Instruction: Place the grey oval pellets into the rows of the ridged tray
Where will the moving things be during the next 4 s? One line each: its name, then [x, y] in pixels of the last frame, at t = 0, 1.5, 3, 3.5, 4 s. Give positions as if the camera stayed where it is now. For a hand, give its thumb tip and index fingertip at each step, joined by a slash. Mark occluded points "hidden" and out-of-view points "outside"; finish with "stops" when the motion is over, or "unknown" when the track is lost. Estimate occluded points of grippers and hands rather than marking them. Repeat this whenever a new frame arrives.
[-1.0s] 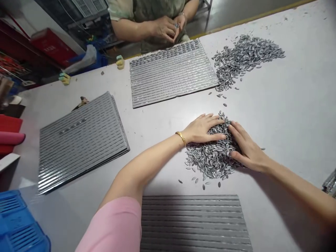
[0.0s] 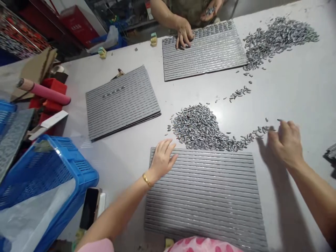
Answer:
pile of grey oval pellets: [196, 127] [193, 145] [184, 149] stops
handful of grey oval pellets: hidden hidden [209, 129] [207, 136] [205, 145]
left hand: [176, 155]/[176, 143] [177, 185]/[173, 169] [166, 174]/[168, 171] [168, 177]/[169, 174] [174, 179]/[173, 174]
right hand: [265, 130]/[272, 116] [209, 152]/[223, 135] [208, 114]/[206, 121] unknown

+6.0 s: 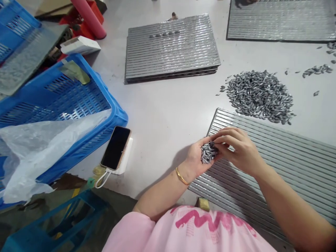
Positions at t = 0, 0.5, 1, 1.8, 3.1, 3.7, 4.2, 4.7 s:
grey oval pellet: hidden [217, 142] [217, 137] [219, 109] stops
left hand: [212, 138]/[216, 137] [219, 143]/[215, 145] [211, 139]/[217, 142] [211, 142]/[215, 141] [211, 139]/[211, 143] [214, 141]/[210, 144] [217, 142]/[210, 143] [217, 144]/[211, 143]
right hand: [217, 145]/[215, 145] [221, 144]/[216, 142] [221, 137]/[218, 138] [224, 110]/[219, 111] [211, 146]/[207, 145] [216, 144]/[212, 145] stops

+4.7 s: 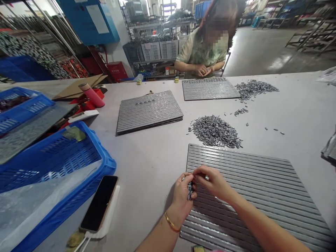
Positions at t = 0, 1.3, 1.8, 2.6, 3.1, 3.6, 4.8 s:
left hand: [195, 177]/[192, 176] [186, 174]/[196, 174] [183, 169]/[197, 181] [197, 176]/[197, 180] [196, 179]/[196, 178] [196, 175]/[198, 177] [193, 177]/[196, 174]
right hand: [195, 175]/[193, 178] [196, 151]/[191, 151] [190, 180]/[187, 184] [199, 179]/[194, 180] [199, 146]/[197, 148] [201, 148]/[197, 149] [210, 152]/[207, 152]

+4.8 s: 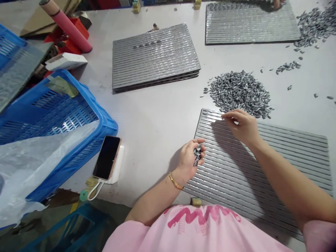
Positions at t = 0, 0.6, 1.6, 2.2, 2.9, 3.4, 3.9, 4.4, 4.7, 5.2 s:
handful of grey oval pellets: [197, 155] [198, 154] [198, 154] [199, 153] [199, 153] [198, 153] [198, 152] [212, 148] [215, 148] [214, 148]
left hand: [200, 145]/[203, 141] [202, 145]/[204, 142] [205, 142]/[204, 144] [210, 145]/[207, 147] [209, 145]/[206, 146] [209, 147]/[206, 146] [211, 145]/[204, 147] [214, 139]/[219, 136] [221, 136]/[217, 138] [220, 140]/[219, 137]
right hand: [225, 119]/[222, 119] [220, 114]/[214, 116] [208, 145]/[207, 144] [211, 146]/[207, 144] [224, 114]/[221, 115] [224, 118]/[221, 117] [211, 147]/[209, 145] [235, 117]/[230, 119] [230, 115]/[226, 117] [232, 117]/[226, 118]

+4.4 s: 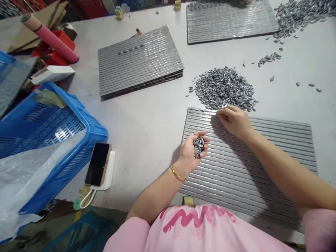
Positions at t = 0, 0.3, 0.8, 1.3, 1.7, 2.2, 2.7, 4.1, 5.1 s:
left hand: [200, 137]/[205, 134] [205, 135]/[203, 136] [205, 138]/[204, 135] [208, 135]/[206, 138] [203, 135]/[204, 135] [208, 136]/[209, 137] [206, 139]/[208, 136] [211, 138]/[206, 138] [210, 138]/[206, 135]
right hand: [220, 113]/[216, 116] [216, 112]/[212, 115] [217, 115]/[211, 116] [208, 140]/[205, 138] [216, 131]/[213, 130] [222, 114]/[217, 116] [226, 113]/[220, 115] [210, 139]/[209, 136] [227, 114]/[225, 115]

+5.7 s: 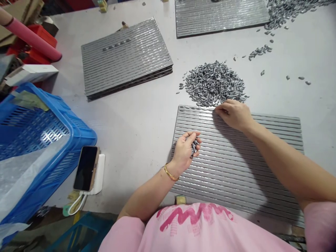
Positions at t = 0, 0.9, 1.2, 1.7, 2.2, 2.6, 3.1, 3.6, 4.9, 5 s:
left hand: [198, 134]/[199, 135] [199, 136]/[198, 133] [203, 136]/[199, 137] [203, 138]/[201, 137] [200, 140]/[200, 136] [205, 138]/[201, 137] [195, 133]/[198, 134] [204, 138]/[203, 136] [206, 139]/[201, 139] [207, 140]/[202, 139]
right hand: [218, 110]/[215, 112] [202, 136]/[196, 133] [205, 140]/[194, 137] [224, 113]/[224, 114] [226, 113]/[222, 114] [213, 129]/[210, 127] [212, 134]/[209, 132] [235, 113]/[230, 115] [211, 136]/[208, 136] [205, 141]/[203, 142]

